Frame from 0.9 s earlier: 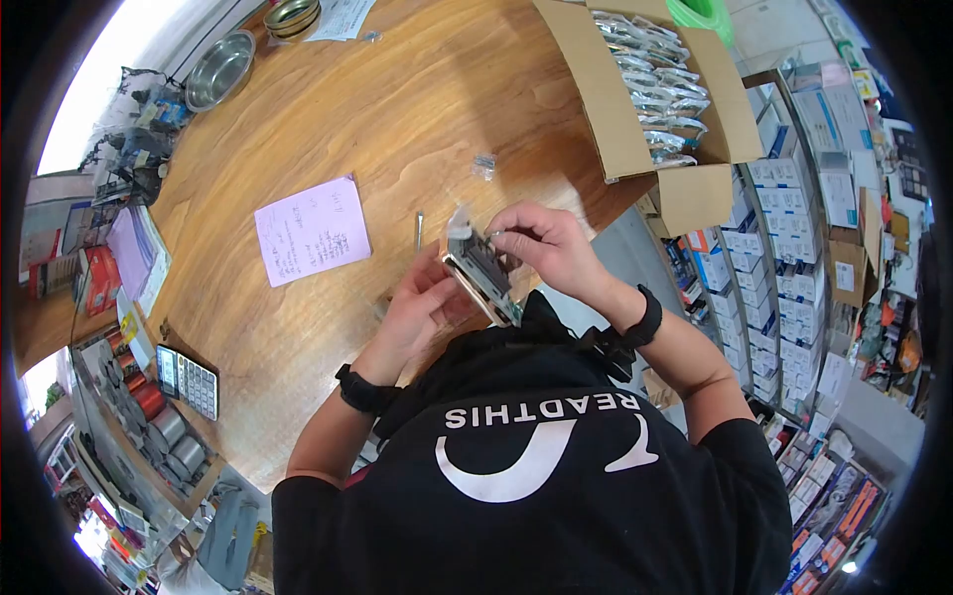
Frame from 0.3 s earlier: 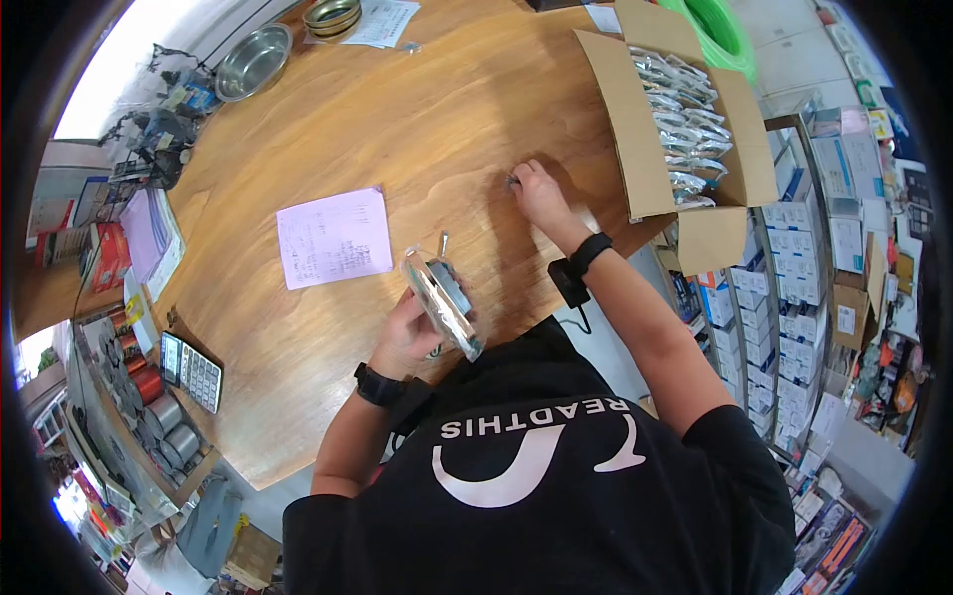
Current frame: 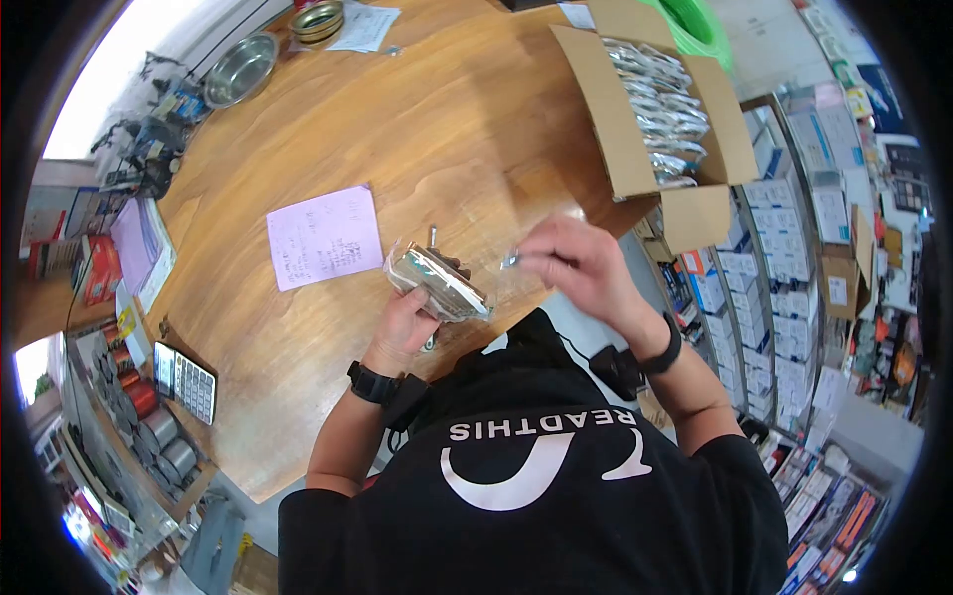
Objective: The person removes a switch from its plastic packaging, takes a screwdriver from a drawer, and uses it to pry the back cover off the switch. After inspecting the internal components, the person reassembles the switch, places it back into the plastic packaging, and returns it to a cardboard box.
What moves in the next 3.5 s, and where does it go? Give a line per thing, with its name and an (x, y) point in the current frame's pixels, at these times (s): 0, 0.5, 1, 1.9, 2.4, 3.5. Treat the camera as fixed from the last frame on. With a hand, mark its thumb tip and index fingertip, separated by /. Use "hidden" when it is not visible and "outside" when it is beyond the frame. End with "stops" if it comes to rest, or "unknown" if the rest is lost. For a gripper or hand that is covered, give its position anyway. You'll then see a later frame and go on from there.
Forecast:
switch in clear plastic packaging: (439, 283) (604, 380) (764, 413) (801, 422) (802, 463) (812, 439)
small bag of screws: (509, 260) (716, 375) (792, 425) hidden hidden hidden
left hand: (421, 292)/(433, 251) (588, 398)/(597, 336) (744, 417)/(748, 379) (791, 421)/(794, 418) (807, 455)/(801, 464) (809, 436)/(813, 428)
right hand: (526, 260)/(526, 247) (651, 397)/(653, 393) (783, 428)/(790, 427) (798, 445)/(800, 446) (793, 479)/(795, 480) (811, 448)/(815, 446)

